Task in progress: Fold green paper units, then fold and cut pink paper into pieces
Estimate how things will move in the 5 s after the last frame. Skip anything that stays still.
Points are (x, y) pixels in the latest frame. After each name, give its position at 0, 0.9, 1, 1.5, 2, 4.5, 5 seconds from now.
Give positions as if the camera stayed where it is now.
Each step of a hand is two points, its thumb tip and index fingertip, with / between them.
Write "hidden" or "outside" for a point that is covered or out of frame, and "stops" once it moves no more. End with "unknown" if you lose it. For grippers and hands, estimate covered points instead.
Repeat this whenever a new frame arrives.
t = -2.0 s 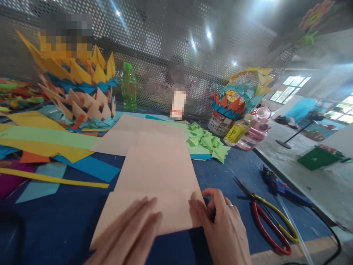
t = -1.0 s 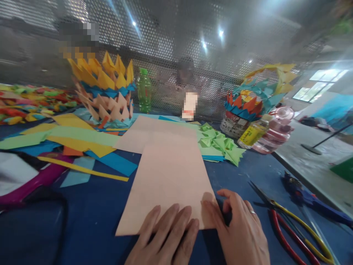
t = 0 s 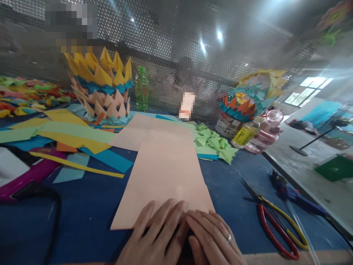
folded green paper unit: (227, 154) (227, 154) (227, 154) (226, 150) (166, 195) hidden hidden
pile of colored paper strips: (69, 133) (69, 133) (69, 133) (69, 133) (69, 133) (48, 128) (28, 132)
left hand: (181, 246)/(188, 221) outside/(191, 216) outside/(191, 219) outside/(195, 226) (150, 208)/(154, 191) unknown
right hand: (194, 234)/(187, 221) (235, 167)/(232, 164) (235, 162)/(234, 161) (226, 154)/(228, 158) (165, 195)/(175, 189) (107, 133)/(104, 136) (97, 135)/(93, 139)

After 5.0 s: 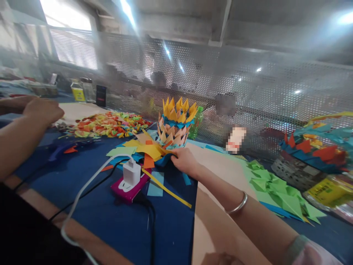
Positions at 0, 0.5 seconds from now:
right hand: (173, 157)/(168, 159) (193, 169)/(190, 159)

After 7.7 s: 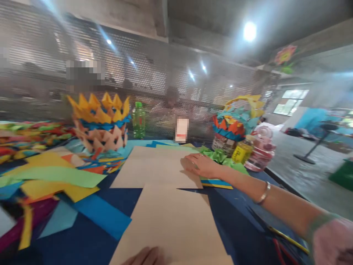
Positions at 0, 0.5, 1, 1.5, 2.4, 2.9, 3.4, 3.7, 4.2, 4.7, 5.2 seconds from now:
pink paper sheet: (174, 232) (174, 232) (174, 232) outside (181, 258) (184, 226) (175, 204) (178, 162) (170, 213) (162, 189) (161, 172)
stack of colored paper sheets: (163, 167) (156, 168) (167, 145) (161, 180) (161, 180) (161, 180) (161, 180) (161, 180) (161, 180) (161, 180) (166, 168)
right hand: (185, 169)/(184, 158) (187, 186)/(168, 172) (186, 154)/(184, 154) (178, 213)/(173, 187) outside outside (213, 254)/(186, 226) (222, 163)/(197, 138) outside/(176, 246) (212, 206)/(204, 187) (204, 177)/(202, 177)

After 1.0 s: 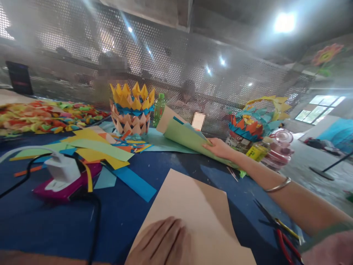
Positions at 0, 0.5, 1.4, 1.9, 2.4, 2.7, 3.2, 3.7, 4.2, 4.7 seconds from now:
pink paper sheet: (190, 225) (208, 233) (198, 224) (213, 200) (198, 183) (207, 149) (190, 190) (183, 170) (185, 156) (185, 157)
stack of colored paper sheets: (188, 134) (186, 161) (186, 161) (186, 161) (186, 161) (186, 161) (186, 161) (186, 161) (185, 154) (185, 153)
left hand: (170, 252)/(187, 234) (193, 264)/(195, 240) (180, 256)/(192, 231) (194, 238)/(208, 206) (176, 198)/(195, 181) (196, 131)/(210, 117) (175, 226)/(190, 200) (168, 198)/(174, 187) (168, 185)/(165, 171) (165, 187)/(166, 173)
right hand: (203, 145)/(200, 145) (198, 190)/(191, 170) outside/(205, 235) outside/(238, 229) (230, 221)/(209, 197) (252, 149)/(232, 126) (205, 257)/(197, 212) (229, 189)/(221, 174) (219, 167)/(217, 168) (219, 162)/(218, 164)

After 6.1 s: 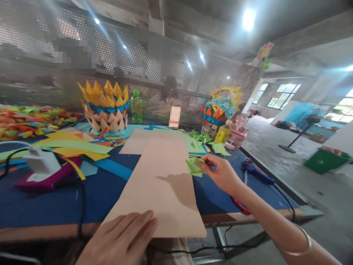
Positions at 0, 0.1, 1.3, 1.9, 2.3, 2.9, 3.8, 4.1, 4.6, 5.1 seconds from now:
pink paper sheet: (161, 193) (161, 192) (157, 184) stops
folded green paper unit: (194, 166) (189, 173) (175, 204) (171, 210) (168, 205) (171, 214) (167, 208) (173, 205) (171, 206) (180, 205)
right hand: (199, 163)/(200, 169) (194, 170)/(194, 174) (173, 202)/(175, 179) (181, 207)/(173, 186) (182, 198)/(181, 180) (172, 210)/(170, 189) (183, 198)/(183, 205) (190, 193)/(190, 197) (200, 186)/(197, 187) (187, 190)/(186, 175)

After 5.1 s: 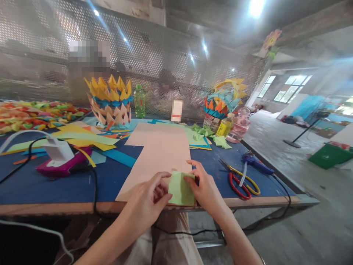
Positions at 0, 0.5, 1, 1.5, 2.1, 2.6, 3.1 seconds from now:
left hand: (168, 193)/(171, 179) (184, 212)/(191, 199) (184, 210)/(192, 199) (185, 211)/(192, 197) (184, 208)/(193, 194) stops
right hand: (188, 176)/(187, 163) (187, 183)/(185, 165) (187, 183)/(189, 163) (191, 179)/(187, 170) (191, 179)/(190, 171) (191, 178)/(190, 173) (194, 187)/(191, 180)

